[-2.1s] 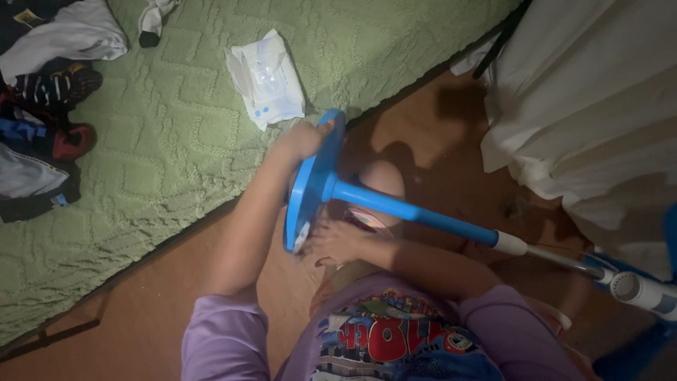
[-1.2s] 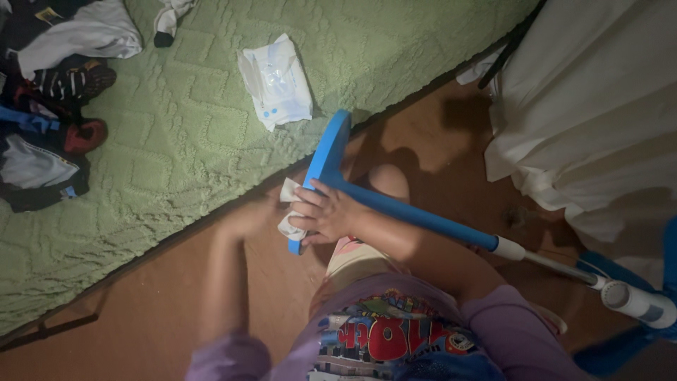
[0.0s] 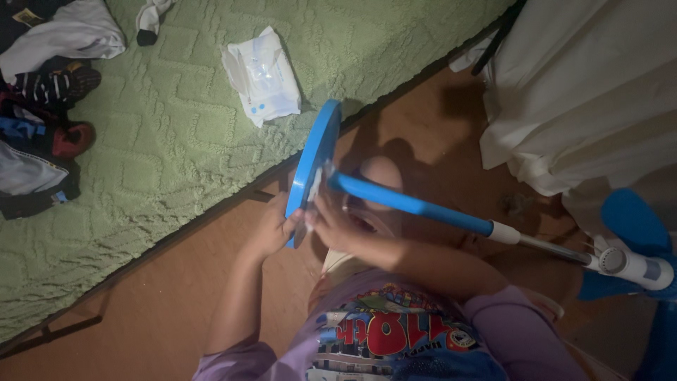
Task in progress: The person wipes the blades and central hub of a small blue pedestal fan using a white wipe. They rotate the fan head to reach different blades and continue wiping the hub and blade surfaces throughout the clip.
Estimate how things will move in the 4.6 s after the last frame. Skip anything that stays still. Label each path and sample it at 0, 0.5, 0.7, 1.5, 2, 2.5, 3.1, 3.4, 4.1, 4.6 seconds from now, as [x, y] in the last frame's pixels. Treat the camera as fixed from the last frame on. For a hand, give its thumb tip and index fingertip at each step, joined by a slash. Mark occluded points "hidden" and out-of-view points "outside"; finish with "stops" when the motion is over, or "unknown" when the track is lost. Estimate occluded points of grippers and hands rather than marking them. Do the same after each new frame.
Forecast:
small blue pedestal fan: [478, 225] [480, 226] [481, 226] [480, 223] [482, 221] [486, 230] [487, 230] [487, 230] [481, 222] [493, 226]
white wipe: [316, 187] [315, 222] [312, 229] [311, 236] [305, 242] [341, 175] [340, 180] [345, 178] [485, 219] [501, 228]
left hand: [302, 211]/[302, 203] [302, 210]/[302, 202] [303, 209]/[304, 200] [300, 209]/[300, 201] [303, 210]/[304, 204] [306, 212]/[307, 204] [309, 211]/[307, 204] [308, 209]/[307, 204] [317, 209]/[318, 190] [329, 207]/[321, 186]
right hand: [310, 214]/[308, 184] [313, 216]/[308, 209] [308, 228]/[302, 223] [305, 218]/[303, 208] [300, 230]/[302, 219] [343, 192]/[345, 160] [348, 187]/[349, 173] [350, 194]/[352, 168] [494, 233]/[493, 213] [509, 236]/[511, 227]

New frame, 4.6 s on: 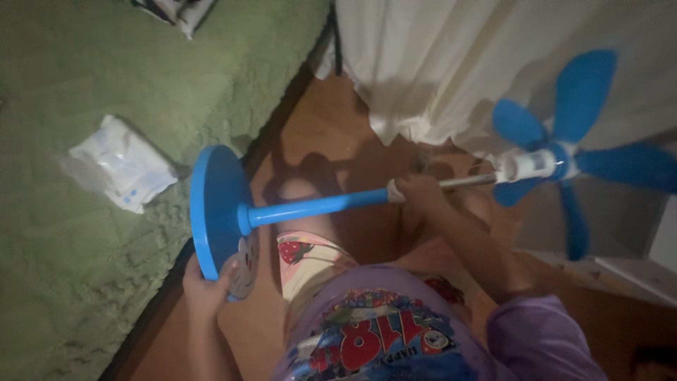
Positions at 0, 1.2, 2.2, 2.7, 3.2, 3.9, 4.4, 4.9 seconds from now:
small blue pedestal fan: [381, 196] [475, 120] [455, 81] [403, 120] [359, 137] [337, 131] [340, 119] [343, 122]
white wipe: [395, 192] [496, 120] [409, 145] hidden hidden [453, 182] [363, 165] [355, 153]
left hand: [232, 262]/[217, 248] [297, 143]/[251, 113] [327, 208]/[323, 194] [327, 208]/[324, 199] [326, 210]/[325, 200] [320, 191]/[337, 183] [357, 168]/[362, 157] [362, 169]/[365, 157]
right hand: [404, 194]/[401, 187] [511, 133]/[512, 122] [377, 131]/[380, 129] [367, 156]/[368, 151] [381, 167]/[382, 161] [453, 185]/[440, 173] [378, 182]/[362, 146] [368, 163]/[365, 149]

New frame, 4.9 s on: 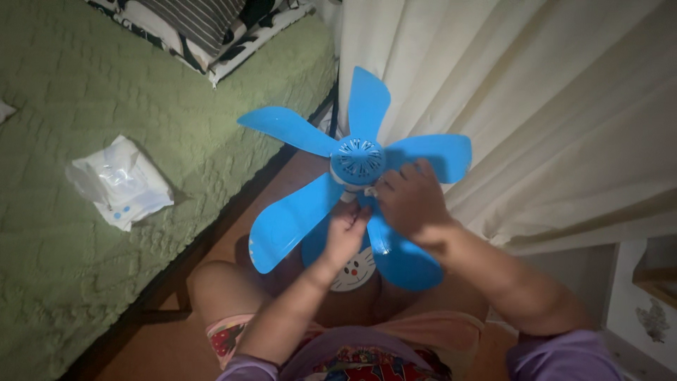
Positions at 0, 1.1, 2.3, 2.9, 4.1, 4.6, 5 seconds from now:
white wipe: [370, 192] [377, 182] [402, 172] [347, 197] [371, 189] [364, 190] [374, 195]
left hand: [367, 211]/[371, 201] [359, 213]/[366, 215] [343, 210]/[354, 203] [342, 213]/[352, 204] [357, 218]/[366, 194] [359, 218]/[365, 196] [350, 216]/[360, 195]
right hand: [381, 201]/[379, 190] [379, 189]/[369, 181] [410, 176]/[406, 169] [360, 212]/[358, 200] [338, 240]/[328, 229] [363, 204]/[360, 191] [361, 210]/[356, 203]

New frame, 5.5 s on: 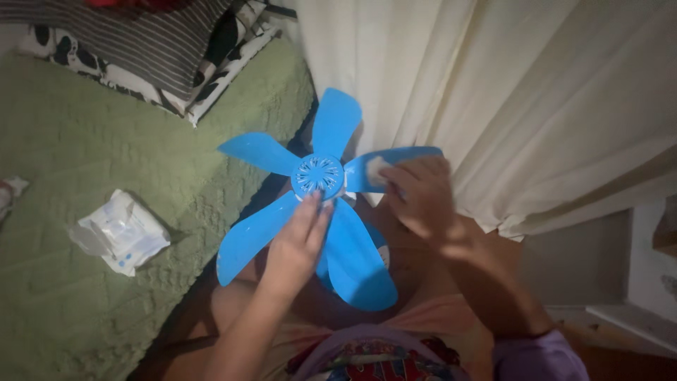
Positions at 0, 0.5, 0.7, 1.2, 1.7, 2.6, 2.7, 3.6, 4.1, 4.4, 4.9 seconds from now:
small blue pedestal fan: [318, 180] [320, 177] [321, 176] [321, 170] [317, 167] [317, 170] [317, 170] [319, 170] [317, 175] [316, 177] [302, 193]
white wipe: [378, 170] [363, 183] [358, 187] [352, 178] [353, 169] [355, 154] [356, 156] [371, 179] [355, 152] [357, 179] [385, 166]
left hand: [319, 225]/[325, 204] [338, 195]/[325, 179] [338, 195]/[325, 176] [333, 194]/[326, 170] [329, 192]/[322, 166] [330, 195]/[325, 171] [330, 195]/[326, 171] [331, 194]/[326, 171] [333, 191]/[325, 173] [330, 191]/[323, 174] [269, 240]/[247, 214]
right hand: [390, 185]/[386, 174] [360, 203]/[351, 196] [363, 179]/[358, 173] [357, 183]/[352, 177] [354, 191]/[346, 181] [349, 159]/[362, 152] [346, 159]/[363, 158] [363, 171]/[376, 168] [356, 155]/[363, 144] [352, 172]/[355, 163] [387, 156]/[388, 147]

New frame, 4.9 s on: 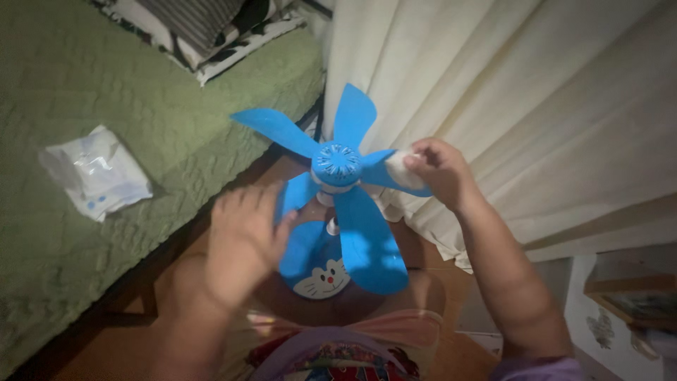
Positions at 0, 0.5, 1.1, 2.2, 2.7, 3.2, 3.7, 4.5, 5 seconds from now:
white wipe: [403, 169] [301, 172] [300, 179] [313, 154] [305, 162] [303, 167] [341, 134] [308, 144] [347, 151]
left hand: [293, 211]/[276, 180] [303, 235]/[295, 201] [305, 236]/[294, 207] [308, 198]/[318, 180] [326, 219]/[324, 184] [322, 221]/[324, 189] [321, 223]/[303, 189] [346, 249]/[325, 175] [343, 251]/[323, 180]
right hand: [408, 160]/[410, 152] [307, 179]/[310, 177] [323, 221]/[301, 180] [336, 163]/[323, 154] [307, 162]/[312, 154] [309, 166]/[312, 162] [345, 137]/[346, 134] [309, 147]/[306, 149] [348, 151]/[348, 153]

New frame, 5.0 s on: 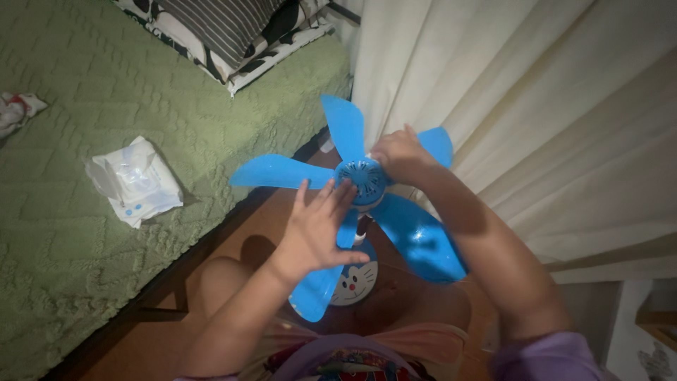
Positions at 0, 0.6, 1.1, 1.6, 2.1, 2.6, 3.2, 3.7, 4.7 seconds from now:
small blue pedestal fan: [361, 186] [357, 186] [358, 186] [354, 183] [354, 187] [353, 189] [357, 186] [349, 183] [338, 186]
white wipe: [372, 156] [377, 155] [383, 170] [372, 161] [364, 172] [363, 174] [381, 156] [399, 222] [343, 218]
left hand: [368, 260]/[349, 187] [367, 252]/[352, 186] [364, 241]/[353, 187] [360, 205]/[357, 158] [349, 197]/[341, 130] [346, 202]/[343, 128] [343, 206]/[358, 151] [336, 263]/[335, 242] [350, 199]/[339, 178]
right hand: [374, 155]/[374, 158] [388, 174]/[387, 176] [394, 192]/[393, 187] [363, 224]/[364, 177] [354, 238]/[354, 188] [354, 245]/[354, 190] [396, 169]/[394, 162] [409, 229]/[416, 221] [353, 215]/[353, 207]

